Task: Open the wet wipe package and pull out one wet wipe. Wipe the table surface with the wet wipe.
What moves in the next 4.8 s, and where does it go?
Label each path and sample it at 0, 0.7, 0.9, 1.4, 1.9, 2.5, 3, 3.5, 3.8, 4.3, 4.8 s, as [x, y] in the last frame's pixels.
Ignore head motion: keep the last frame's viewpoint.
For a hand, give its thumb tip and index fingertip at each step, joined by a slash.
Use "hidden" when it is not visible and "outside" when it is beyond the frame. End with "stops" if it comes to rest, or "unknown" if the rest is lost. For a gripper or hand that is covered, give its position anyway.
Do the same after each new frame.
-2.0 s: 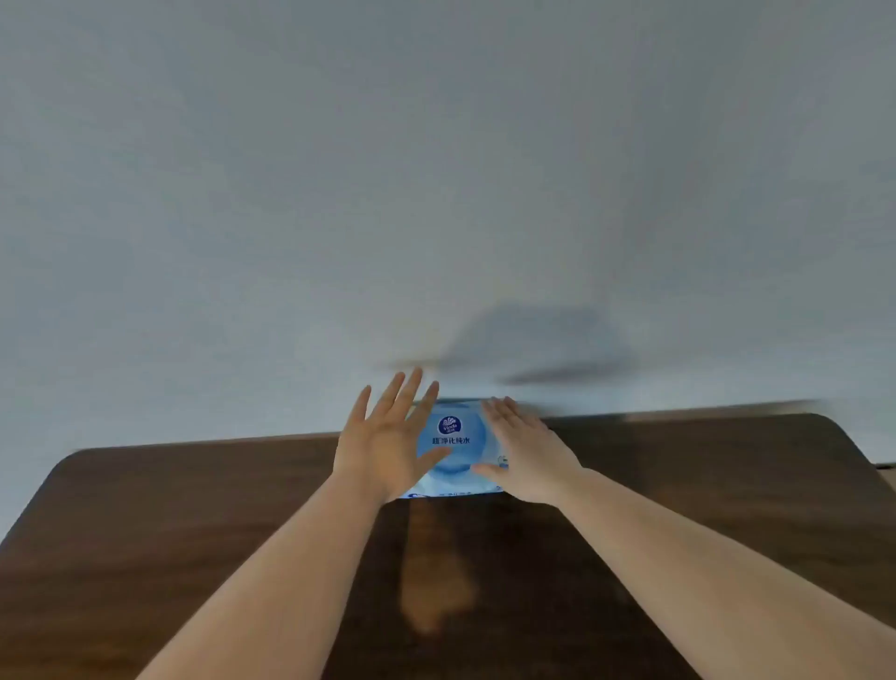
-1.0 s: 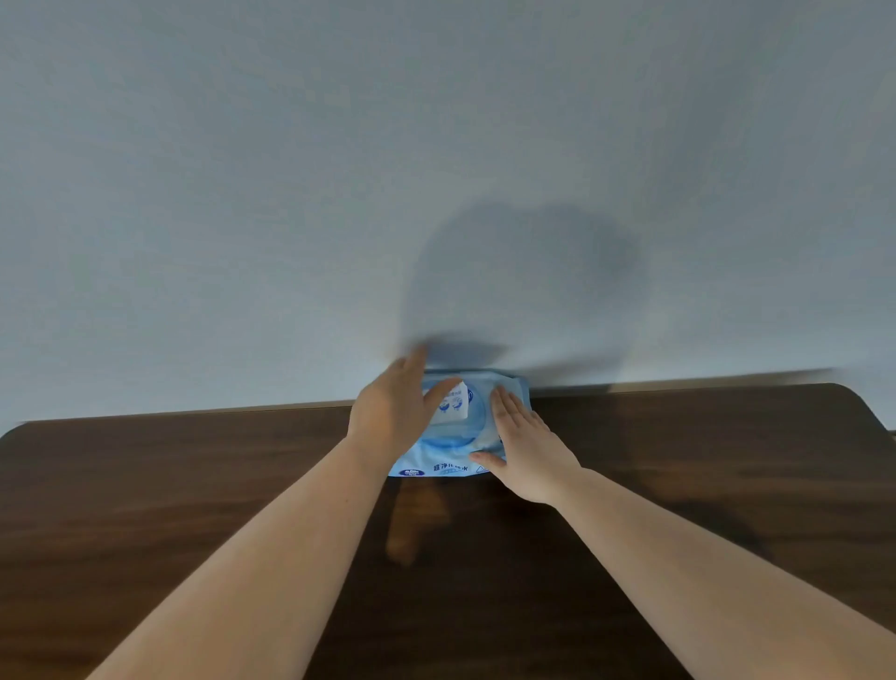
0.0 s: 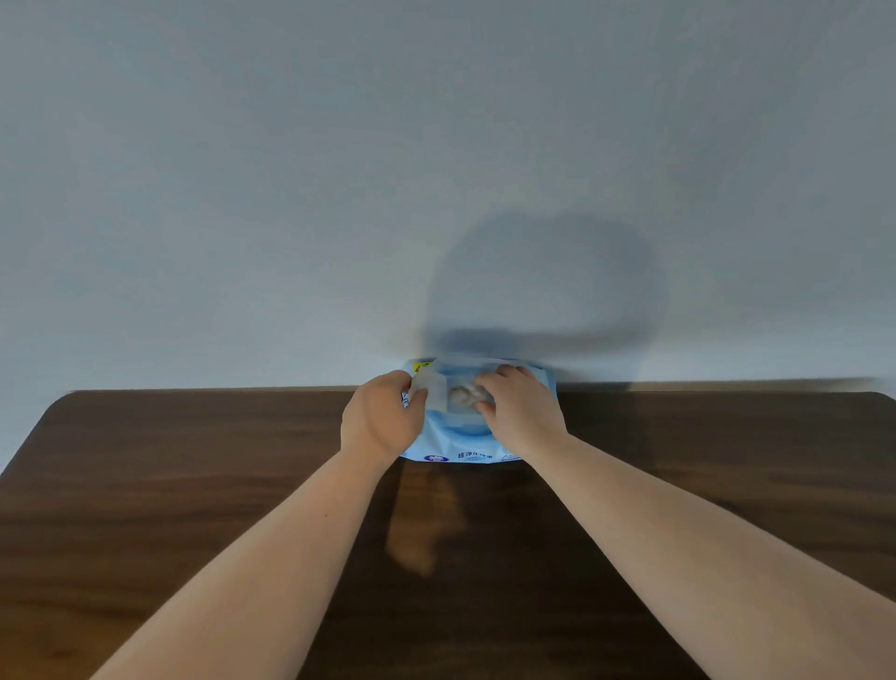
white wet wipe: [466, 398] [476, 365] [490, 370] [498, 397] [429, 428] [310, 548] [331, 554] [181, 547] [101, 530] [165, 539] [472, 527]
left hand: [417, 384]/[404, 407] [419, 373]/[413, 389] [445, 379]/[437, 344] [458, 384]/[439, 400] [387, 417]/[364, 440] [263, 548]/[267, 493] [178, 618]/[146, 559] [149, 672]/[66, 613] [146, 668]/[56, 610] [147, 667]/[65, 610] [396, 611]/[356, 524]
right hand: [476, 395]/[478, 382] [516, 347]/[521, 353] [530, 349]/[532, 355] [518, 361]/[525, 354] [451, 380]/[462, 391] [286, 574]/[299, 551] [296, 570]/[325, 507] [138, 579]/[171, 510] [51, 573]/[82, 506] [123, 578]/[153, 510] [437, 549]/[458, 486]

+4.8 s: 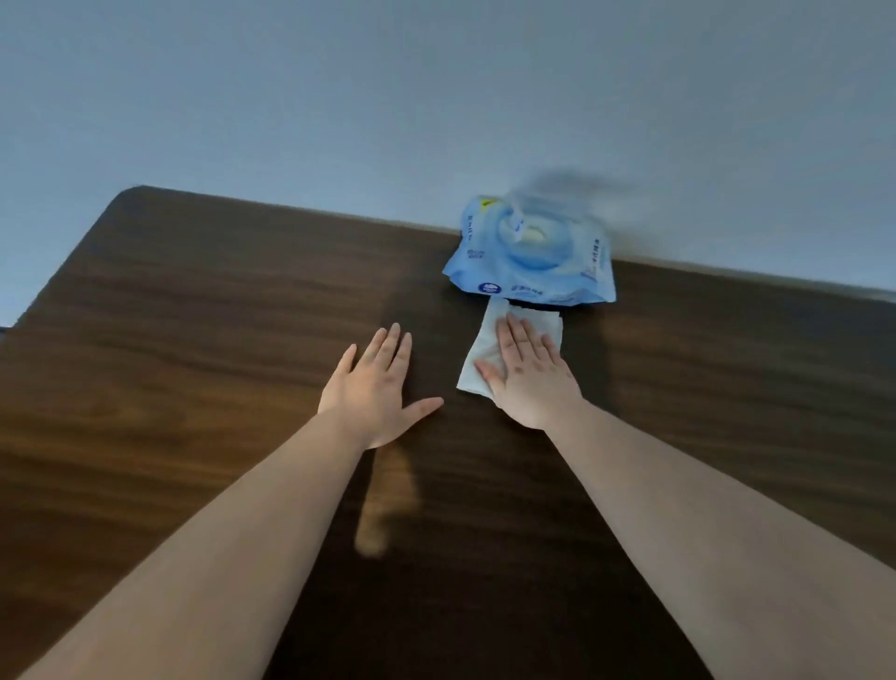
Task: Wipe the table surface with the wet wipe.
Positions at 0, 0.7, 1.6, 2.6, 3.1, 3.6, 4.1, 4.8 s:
white wet wipe: [511, 348] [880, 429] [680, 374] [214, 317] [218, 327] [506, 346] [770, 382] outside
left hand: [442, 392]/[409, 326] [749, 465]/[717, 379] [561, 418]/[518, 349] [272, 447]/[207, 386] [278, 448]/[209, 385] [354, 440]/[316, 380] [654, 443]/[627, 377] [729, 456]/[693, 387]
right hand: [478, 359]/[501, 315] [843, 420]/[881, 402] [649, 376]/[674, 343] [180, 340]/[197, 293] [186, 352]/[202, 303] [477, 355]/[497, 312] [738, 382]/[767, 354] [888, 469]/outside

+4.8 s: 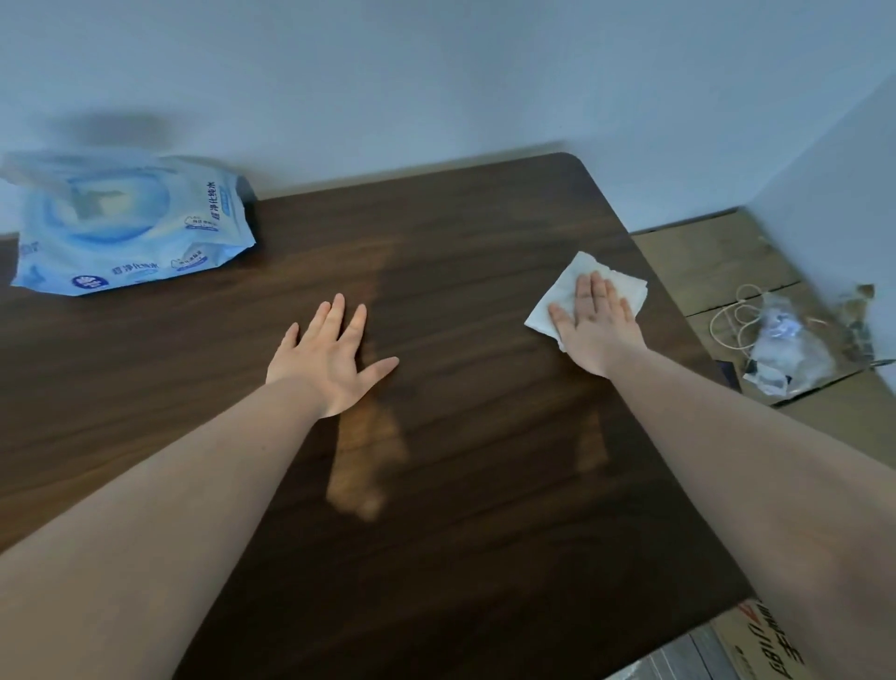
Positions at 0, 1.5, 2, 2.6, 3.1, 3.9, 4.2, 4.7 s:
white wet wipe: [587, 301] outside outside outside [298, 385] [590, 327] [554, 343] [220, 398]
left hand: [396, 355]/[363, 300] outside outside outside [162, 509]/[127, 435] [387, 440]/[348, 367] [372, 446]/[335, 374] outside
right hand: [555, 305]/[585, 276] outside outside outside [254, 412]/[288, 349] [557, 332]/[592, 303] [519, 351]/[554, 315] [174, 429]/[205, 362]

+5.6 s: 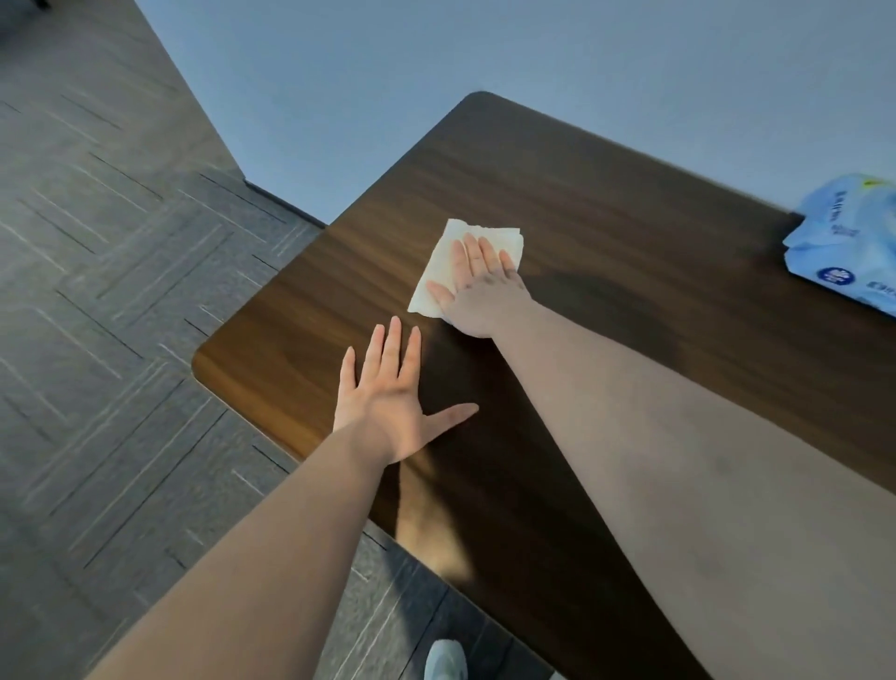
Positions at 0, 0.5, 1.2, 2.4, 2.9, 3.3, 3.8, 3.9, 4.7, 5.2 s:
white wet wipe: [466, 268] [463, 307] [859, 536] outside outside [675, 441] [476, 345] [448, 336] [475, 375] [818, 540]
left hand: [475, 399]/[417, 322] [478, 408]/[416, 325] [756, 570]/[727, 446] outside [844, 623]/[789, 484] [530, 494]/[485, 383] [446, 464]/[365, 361] [444, 464]/[365, 362] [446, 467]/[371, 365] [668, 561]/[628, 443]
right hand: [435, 281]/[458, 240] [426, 322]/[451, 275] [812, 531]/[856, 481] outside outside [634, 446]/[673, 399] [439, 358]/[471, 310] [413, 348]/[442, 301] [437, 392]/[464, 336] [765, 544]/[808, 488]

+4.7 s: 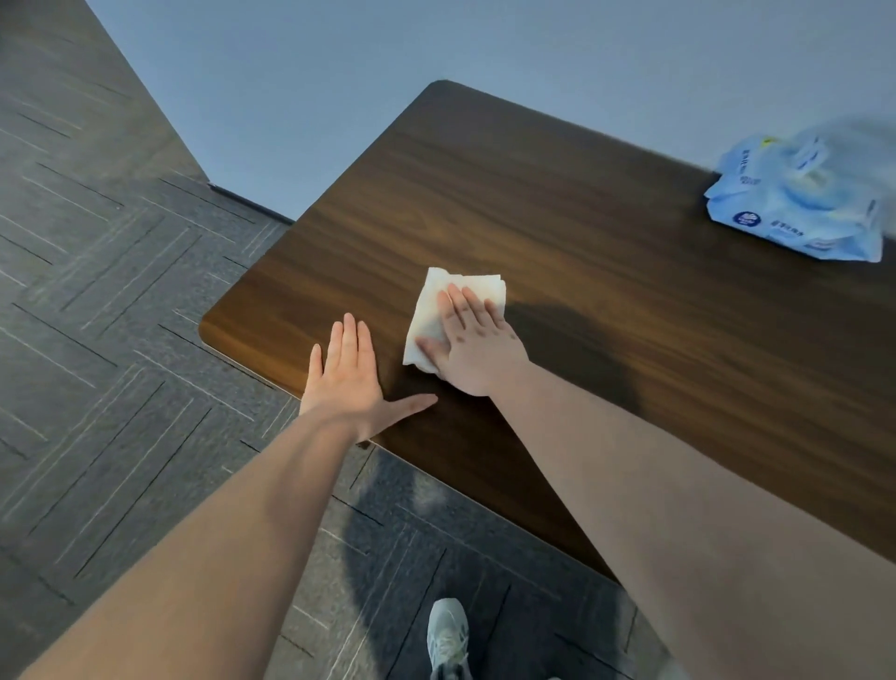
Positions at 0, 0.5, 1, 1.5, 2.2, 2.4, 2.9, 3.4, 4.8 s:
white wet wipe: [455, 320] [737, 420] outside outside outside [863, 520] [516, 385] [372, 334] outside
left hand: [437, 393]/[363, 317] [623, 443]/[586, 359] outside/[871, 454] outside/[894, 474] [792, 520]/[760, 428] [652, 459]/[621, 378] [380, 419]/[324, 339] [373, 420]/[318, 338] [856, 590]/[833, 481]
right hand: [424, 335]/[443, 288] [699, 427]/[730, 383] outside outside outside [820, 511]/[871, 485] [478, 392]/[516, 350] [328, 350]/[354, 306] [878, 577]/outside

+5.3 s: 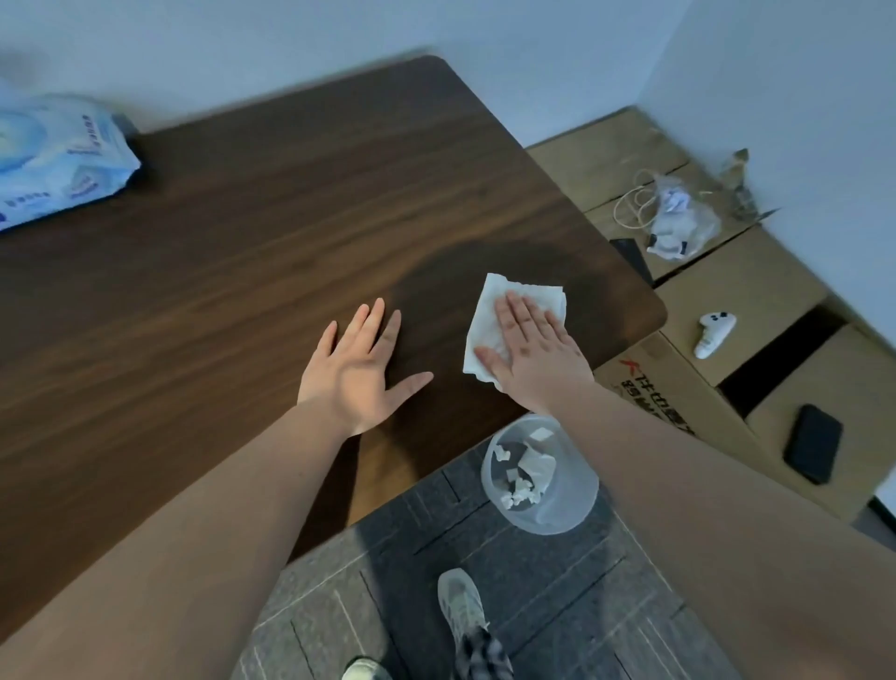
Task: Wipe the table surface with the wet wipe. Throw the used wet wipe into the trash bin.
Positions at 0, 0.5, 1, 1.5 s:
white wet wipe: [515, 328] [614, 334] [635, 403] [582, 446]
left hand: [429, 368]/[398, 305] [558, 330]/[534, 276] [636, 337]/[618, 284] [637, 340]/[621, 286]
right hand: [481, 344]/[502, 294] [587, 338]/[602, 297] [643, 400]/[644, 370] [591, 457]/[594, 435]

